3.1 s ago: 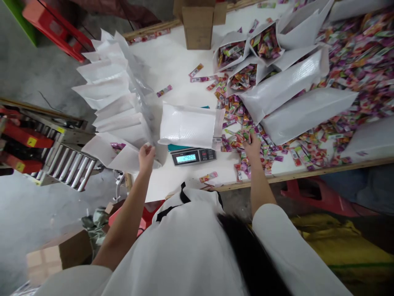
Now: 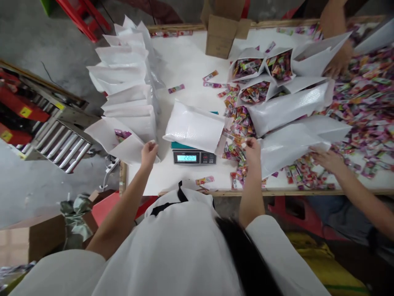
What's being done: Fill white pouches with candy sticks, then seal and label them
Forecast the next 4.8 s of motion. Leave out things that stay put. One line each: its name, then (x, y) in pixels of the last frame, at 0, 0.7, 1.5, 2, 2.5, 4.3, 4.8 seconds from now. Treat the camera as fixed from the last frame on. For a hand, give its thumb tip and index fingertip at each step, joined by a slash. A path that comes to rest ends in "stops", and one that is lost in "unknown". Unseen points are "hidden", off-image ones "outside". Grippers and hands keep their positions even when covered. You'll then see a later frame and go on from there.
white pouch: (196, 129) (196, 129) (196, 129) (196, 129) (196, 129) (188, 129) (125, 163)
small bunch of candy sticks: (241, 143) (256, 151) hidden hidden hidden hidden hidden
left hand: (157, 146)/(154, 142) (158, 146)/(155, 143) (159, 145)/(157, 143) (156, 156)/(154, 155) (156, 155)/(154, 154) (157, 157)/(147, 149) unknown
right hand: (240, 141)/(244, 142) (262, 151)/(266, 154) (239, 149)/(238, 145) (223, 131)/(224, 131) (248, 135)/(246, 137) (171, 127)/(170, 130) (89, 200)/(96, 203)

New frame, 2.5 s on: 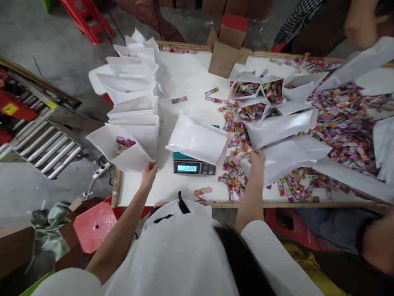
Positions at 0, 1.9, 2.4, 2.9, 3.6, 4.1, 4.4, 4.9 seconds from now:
white pouch: (198, 140) (192, 141) (124, 172) (135, 152) (134, 137) (134, 124) stops
white pouch: (280, 160) (280, 160) (280, 160) (280, 160) (280, 160) (279, 165) (304, 171) (286, 167)
right hand: (246, 149)/(244, 151) (182, 140)/(180, 143) (90, 214)/(95, 217) (150, 181)/(146, 175) (208, 190)/(203, 185) (302, 155)/(313, 154) (302, 157)/(309, 163) (339, 167)/(339, 177)

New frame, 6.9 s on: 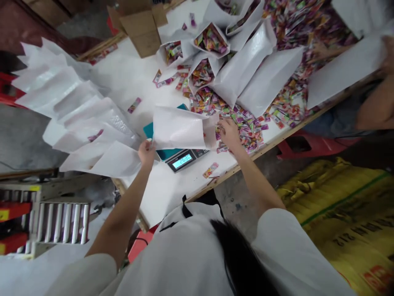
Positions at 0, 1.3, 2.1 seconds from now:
left hand: (154, 148)/(150, 142) (147, 171)/(143, 169) (148, 179)/(145, 177)
right hand: (224, 131)/(216, 124) (208, 138)/(203, 133) (206, 132)/(204, 133)

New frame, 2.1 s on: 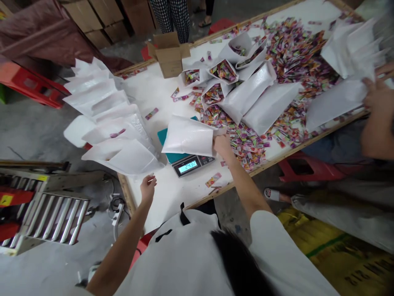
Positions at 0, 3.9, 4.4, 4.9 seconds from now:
white pouch: (336, 103) (336, 103) (272, 119) (270, 129)
right hand: (213, 141)/(211, 142) (195, 144)/(194, 136) (278, 111)/(287, 102) unknown

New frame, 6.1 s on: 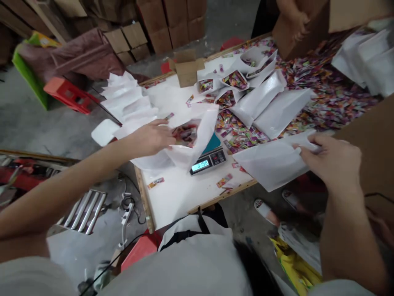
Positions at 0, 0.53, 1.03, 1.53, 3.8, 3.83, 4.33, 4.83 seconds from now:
white pouch: (192, 138) (159, 179) (162, 177) stops
white pouch: (276, 161) (232, 156) (197, 124) (181, 121) (199, 133) stops
orange and purple candy stick: (156, 183) hidden hidden hidden (173, 151) (173, 151) (204, 194) (237, 177)
left hand: (175, 147)/(173, 148) (152, 175)/(152, 175) (135, 168)/(133, 164) (143, 185)/(148, 183) unknown
right hand: (300, 146)/(304, 143) (259, 130)/(264, 126) (202, 91)/(203, 90) (191, 112)/(189, 114) (229, 163)/(230, 149) (227, 165)/(229, 152) (209, 195)/(211, 193) (245, 175)/(243, 171)

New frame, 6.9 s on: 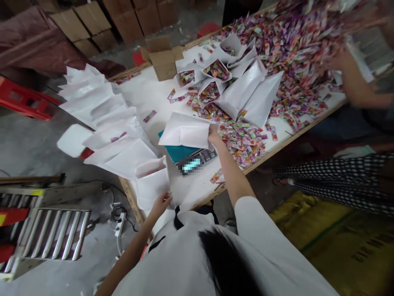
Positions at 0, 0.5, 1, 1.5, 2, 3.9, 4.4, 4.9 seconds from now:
white pouch: (263, 99) (263, 99) (263, 99) (263, 99) (263, 99) (263, 99) (274, 102) (268, 113)
right hand: (203, 132)/(201, 127) (208, 136)/(208, 136) (232, 132)/(233, 128) (217, 134)/(217, 137) (211, 134)/(209, 136) (196, 129)/(195, 121) (277, 91)/(293, 73) (281, 103)/(280, 104)

